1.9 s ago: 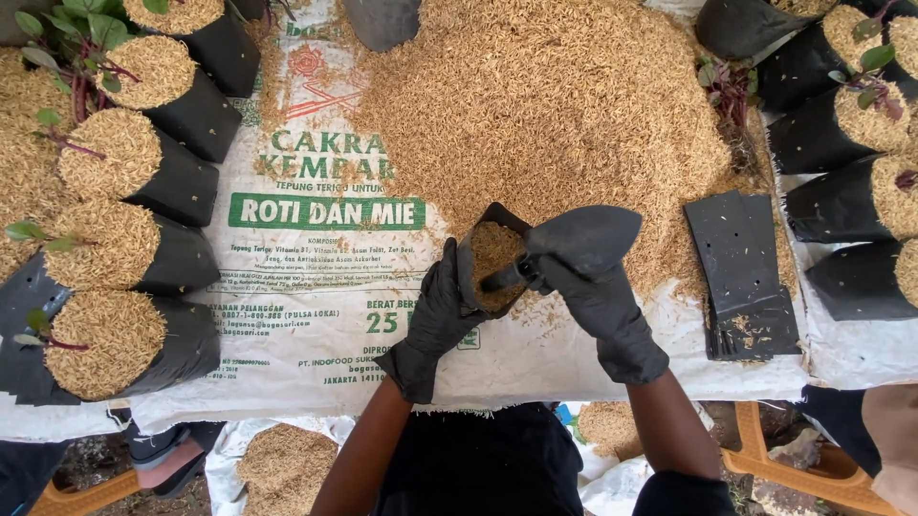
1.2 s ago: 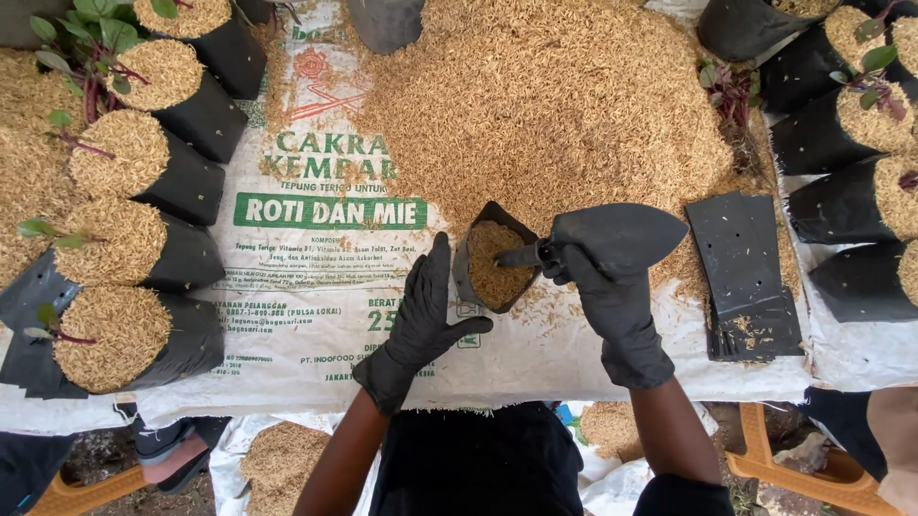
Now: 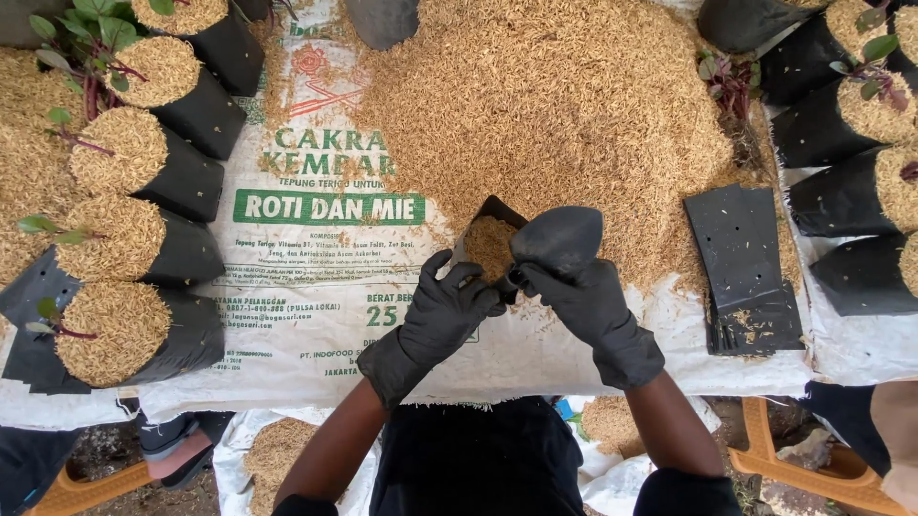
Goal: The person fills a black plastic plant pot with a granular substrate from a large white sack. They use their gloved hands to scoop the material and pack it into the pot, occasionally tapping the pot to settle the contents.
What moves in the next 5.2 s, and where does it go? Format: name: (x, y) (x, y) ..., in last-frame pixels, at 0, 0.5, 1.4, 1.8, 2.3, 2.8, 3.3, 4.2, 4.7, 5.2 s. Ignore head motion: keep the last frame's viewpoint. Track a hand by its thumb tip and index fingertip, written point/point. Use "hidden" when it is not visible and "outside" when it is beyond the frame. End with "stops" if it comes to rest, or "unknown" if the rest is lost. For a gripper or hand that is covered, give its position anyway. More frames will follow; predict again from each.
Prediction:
black garden trowel: (551, 245) (561, 237) (545, 244) (547, 243) (566, 235) (561, 232) (552, 223) (568, 226) (570, 232) (585, 227)
left hand: (501, 304)/(494, 291) (532, 308)/(523, 278) (481, 277)/(474, 275) (479, 274)/(467, 274) (474, 284)/(467, 256) (472, 248)/(443, 236) (470, 235)/(447, 223) (505, 212)/(504, 203) (528, 223)/(522, 210) (539, 298)/(502, 271)
right hand: (535, 269)/(539, 277) (544, 260)/(547, 261) (527, 269)/(532, 260) (517, 261)/(521, 254) (538, 246)/(541, 234) (524, 240)/(533, 225) (520, 225)/(526, 215) (541, 214)/(545, 209) (549, 244)/(549, 244) (558, 248)/(557, 248)

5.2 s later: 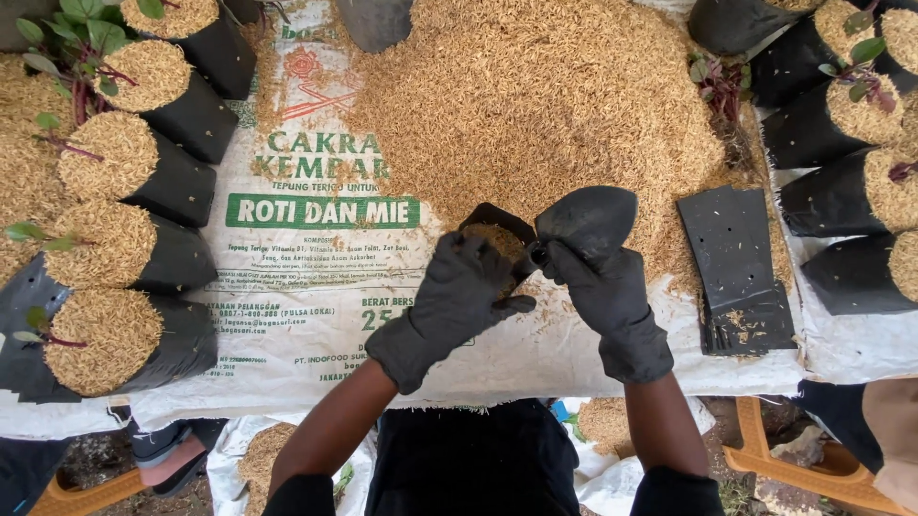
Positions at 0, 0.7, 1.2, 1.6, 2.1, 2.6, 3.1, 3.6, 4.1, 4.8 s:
black garden trowel: (578, 229) (545, 249) (542, 243) (540, 227) (557, 231) (555, 229) (544, 236) (548, 235) (567, 231) (539, 226)
left hand: (533, 301)/(496, 274) (494, 316)/(479, 272) (485, 288)/(468, 266) (482, 287)/(468, 268) (479, 283)/(465, 267) (474, 286)/(461, 273) (469, 277)/(459, 268) (469, 279)/(461, 277) (471, 277)/(462, 268) (473, 278)/(467, 268)
right hand: (551, 250)/(551, 251) (527, 266)/(527, 273) (513, 257)/(513, 255) (514, 233)/(516, 227) (536, 244)/(537, 245) (538, 242)/(539, 239) (517, 249)/(519, 245) (531, 247)/(531, 244) (542, 246)/(537, 246) (515, 231)/(516, 225)

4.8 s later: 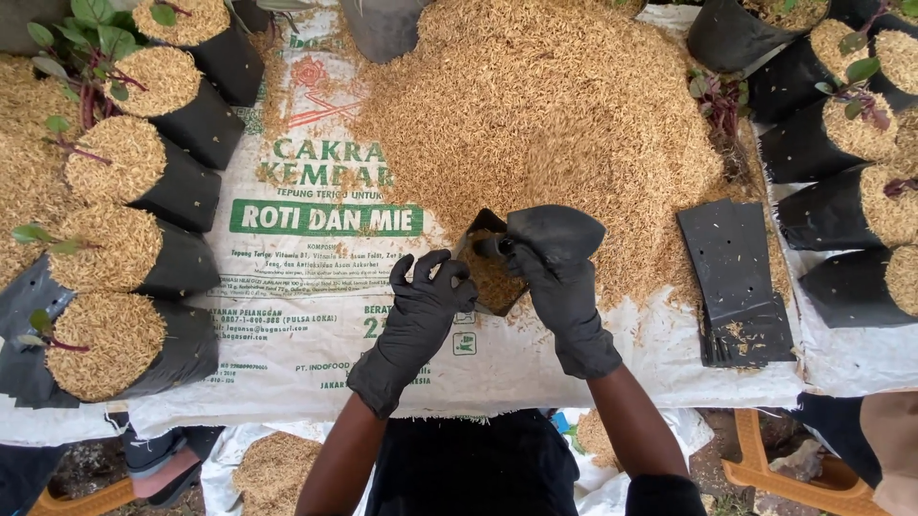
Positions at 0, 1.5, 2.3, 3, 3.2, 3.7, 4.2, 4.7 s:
black garden trowel: (545, 236) (541, 249) (549, 258) (576, 252) (572, 248) (567, 240) (545, 254) (543, 243)
right hand: (521, 241)/(522, 235) (507, 235)/(509, 224) (525, 265)/(523, 257) (548, 269)/(544, 274) (551, 263)/(546, 268) (544, 251)/(539, 252) (519, 274)/(516, 270) (524, 254)/(526, 243)

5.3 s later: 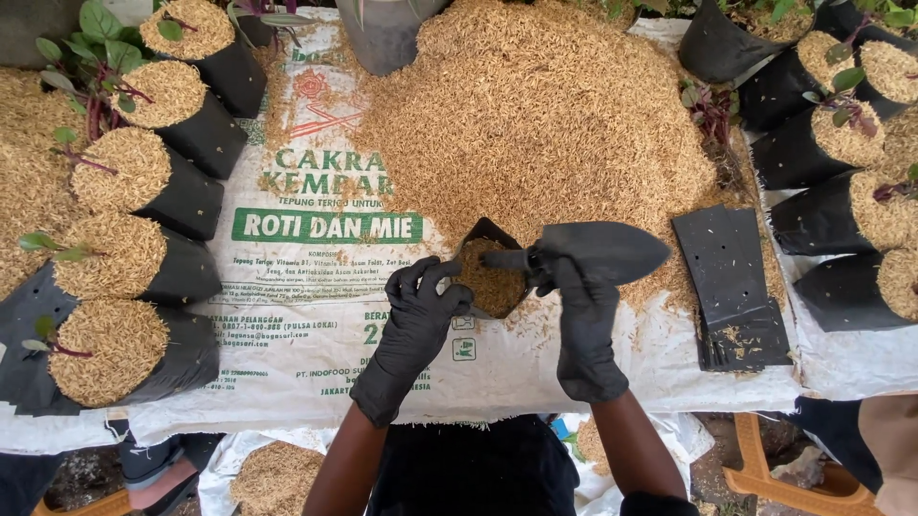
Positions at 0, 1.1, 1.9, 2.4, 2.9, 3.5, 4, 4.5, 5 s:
black garden trowel: (581, 254) (596, 276) (584, 253) (613, 271) (606, 283) (575, 275) (606, 312) (551, 258) (572, 256)
left hand: (476, 298)/(469, 274) (475, 321)/(437, 275) (477, 326)/(439, 274) (477, 322)/(437, 274) (480, 319)/(428, 272) (467, 321)/(435, 274) (466, 320)/(436, 274) (477, 318)/(438, 272) (475, 319)/(437, 271)
right hand: (562, 259)/(556, 250) (618, 321)/(603, 293) (584, 266)/(599, 268) (613, 284)/(630, 273) (631, 296)/(636, 273) (619, 305)/(624, 276) (637, 323)/(638, 337) (566, 270)/(575, 266) (587, 265)/(598, 254)

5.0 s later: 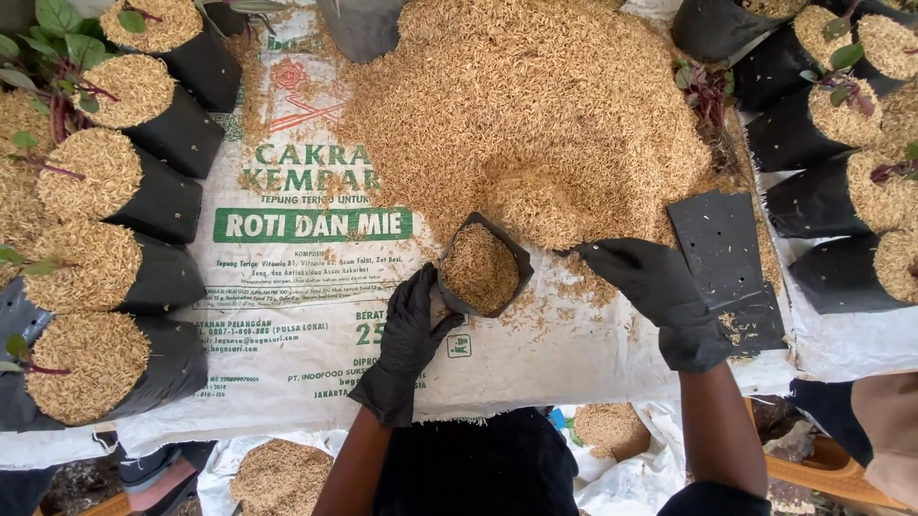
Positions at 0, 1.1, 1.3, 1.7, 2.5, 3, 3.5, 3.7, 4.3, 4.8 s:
black garden trowel: (564, 249) (564, 238) (555, 207) (624, 223) (578, 245) (560, 250) (558, 251) (550, 262) (537, 253) (582, 251)
left hand: (468, 315)/(426, 269) (464, 314)/(423, 269) (468, 312)/(415, 266) (467, 315)/(417, 263) (478, 312)/(433, 264) (481, 313)/(434, 267) (486, 307)/(430, 263) (481, 296)/(428, 260) (488, 306)/(429, 264) (484, 308)/(433, 266)
right hand: (580, 258)/(591, 245) (601, 265)/(590, 264) (590, 248)/(572, 246) (550, 238)/(556, 209) (543, 258)/(541, 252) (522, 256)/(532, 237) (516, 260)/(515, 260) (518, 278)/(519, 278) (500, 269)/(512, 251) (543, 254)/(548, 240)

